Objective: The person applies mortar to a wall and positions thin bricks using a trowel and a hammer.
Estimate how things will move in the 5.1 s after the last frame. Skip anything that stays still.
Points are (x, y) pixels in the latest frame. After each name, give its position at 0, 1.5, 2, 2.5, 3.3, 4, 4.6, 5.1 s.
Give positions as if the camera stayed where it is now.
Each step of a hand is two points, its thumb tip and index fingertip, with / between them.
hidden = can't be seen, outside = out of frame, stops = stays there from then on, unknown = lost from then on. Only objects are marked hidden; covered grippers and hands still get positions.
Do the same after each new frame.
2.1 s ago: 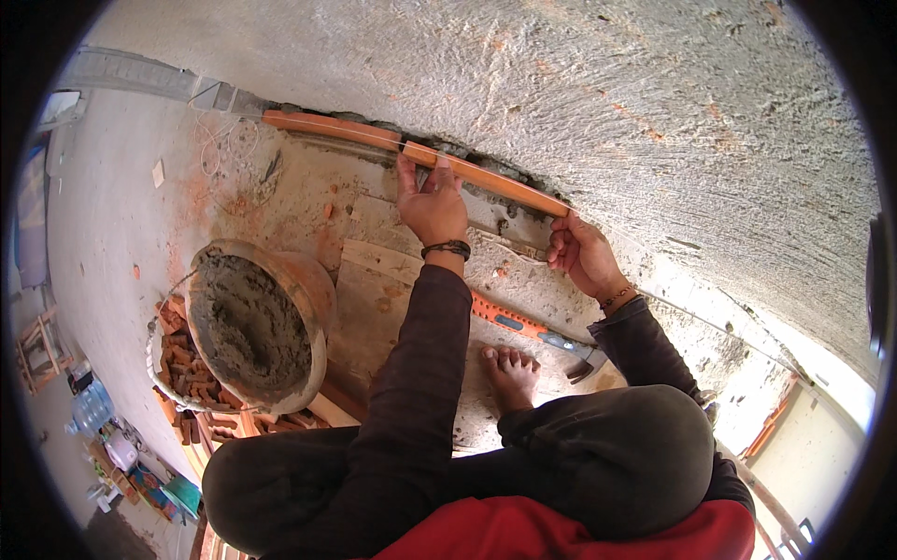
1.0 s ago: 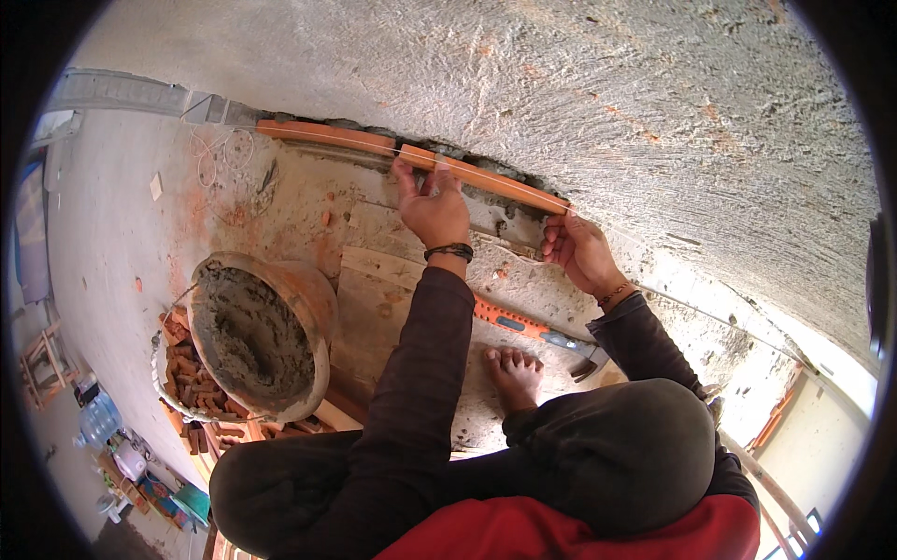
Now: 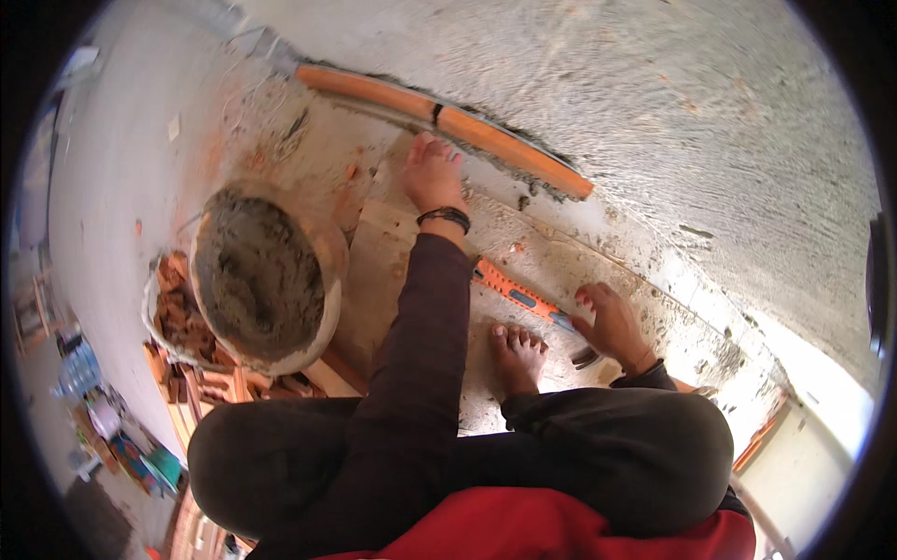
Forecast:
claw hammer with orange and black handle: (544, 309) (562, 241) (569, 239) (566, 242) (552, 288) (533, 291) (515, 294) (515, 294)
thin orange brick with whitish end: hidden hidden hidden hidden hidden (277, 400) (207, 455) (417, 183)
left hand: (422, 144)/(418, 137) (426, 131)/(460, 130) (435, 128)/(462, 129) (432, 130)/(456, 132) (477, 146)/(475, 139) (297, 413)/(280, 388) (202, 444)/(172, 430) (405, 172)/(387, 139)
right hand: (574, 322)/(581, 298) (598, 287)/(600, 268) (594, 290)/(599, 269) (592, 290)/(595, 269) (579, 313)/(579, 292) (490, 309)/(481, 302) (482, 319)/(473, 308) (517, 228)/(505, 207)

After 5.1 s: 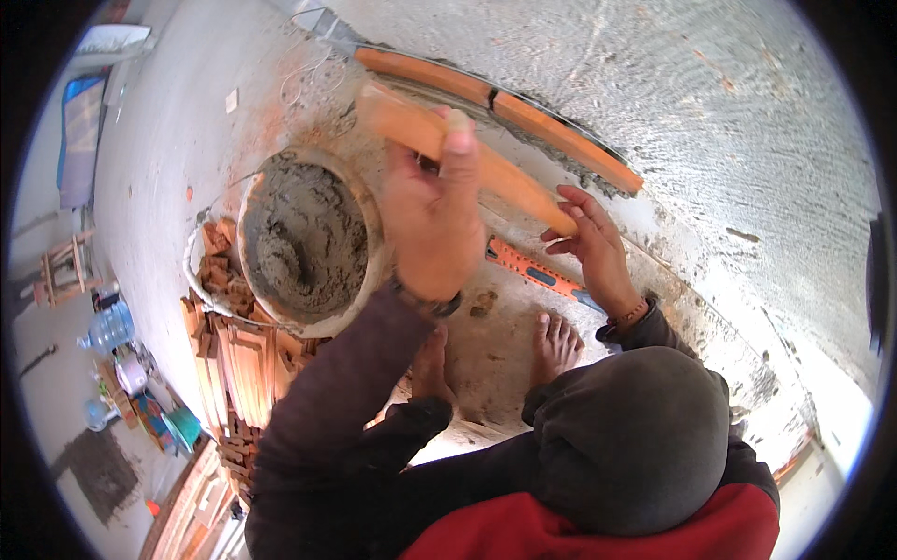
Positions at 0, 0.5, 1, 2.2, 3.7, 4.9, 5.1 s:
thin orange brick with whitish end: (469, 158) (465, 104) (472, 88) (451, 89) (494, 104) (510, 104) (510, 105)
left hand: (456, 137)/(441, 110) (474, 114)/(430, 75) (448, 97)/(426, 55) (441, 87)/(427, 85) (484, 102)/(466, 100) (499, 105)/(486, 99) (499, 106)/(485, 99)
right hand: (566, 215)/(556, 195) (567, 238)/(562, 225) stops

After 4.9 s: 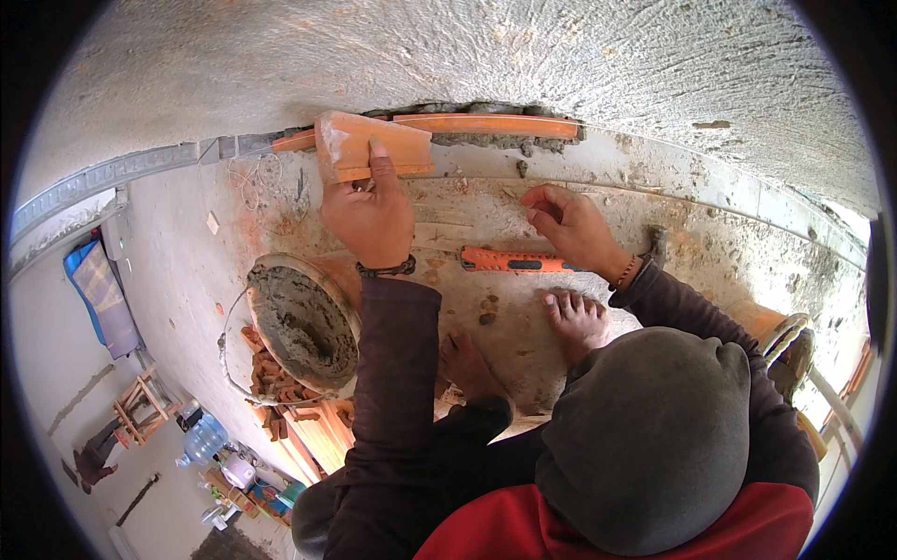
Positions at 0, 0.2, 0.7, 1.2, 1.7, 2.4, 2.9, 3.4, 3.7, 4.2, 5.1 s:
claw hammer with orange and black handle: (551, 265) (551, 265) (551, 265) (551, 265) (553, 264) (591, 232) (592, 224) (599, 215) (610, 197) stops
thin orange brick with whitish end: (374, 147) (375, 148) (456, 143) (474, 139) (412, 160) (447, 249) (419, 230) stops
left hand: (379, 145)/(371, 143) (379, 146)/(370, 144) (466, 148)/(429, 126) (483, 140)/(472, 143) (408, 157)/(369, 139) (422, 222)/(386, 213) (460, 115)/(475, 128) (457, 109)/(478, 123) (459, 109)/(475, 124) (466, 107)/(477, 121) (466, 106)/(477, 121)
right hand: (531, 214)/(528, 205) (531, 214)/(528, 207) (532, 213)/(529, 204) (537, 211)/(535, 204) (582, 275)/(575, 250) (613, 266)/(607, 227) (618, 256)/(610, 217) (629, 240)/(623, 202) (637, 236)/(632, 200) (643, 234)/(638, 200) (635, 232)/(634, 200)

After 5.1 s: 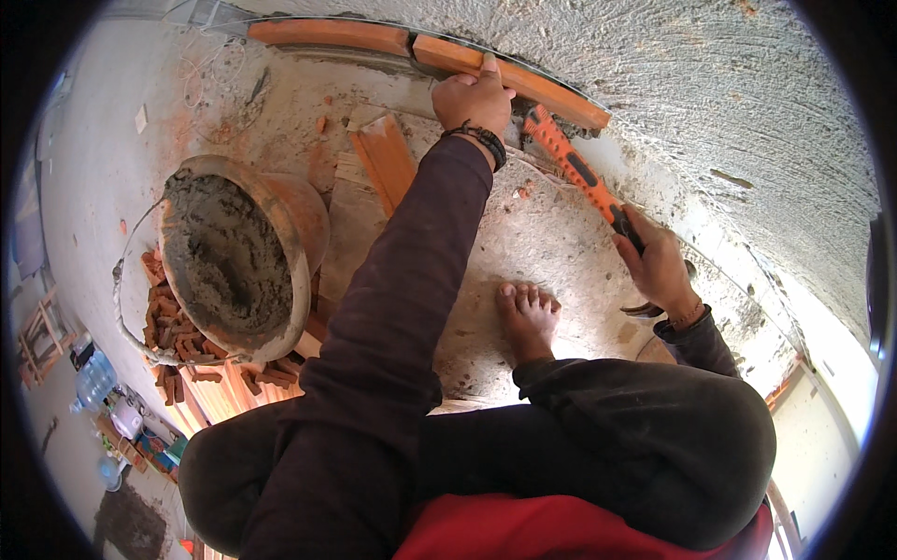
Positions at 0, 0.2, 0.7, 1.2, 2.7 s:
claw hammer with orange and black handle: (601, 196) (592, 208) (579, 214) (583, 191) (597, 222)
left hand: (486, 58)/(486, 77) (487, 57)/(482, 74) (461, 58)/(455, 71) (464, 56)/(463, 71) (478, 51)/(460, 66)
right hand: (616, 240)/(621, 209) (613, 243)/(617, 213) (599, 250)/(600, 217) (603, 229)/(607, 198) (608, 257)/(610, 242)

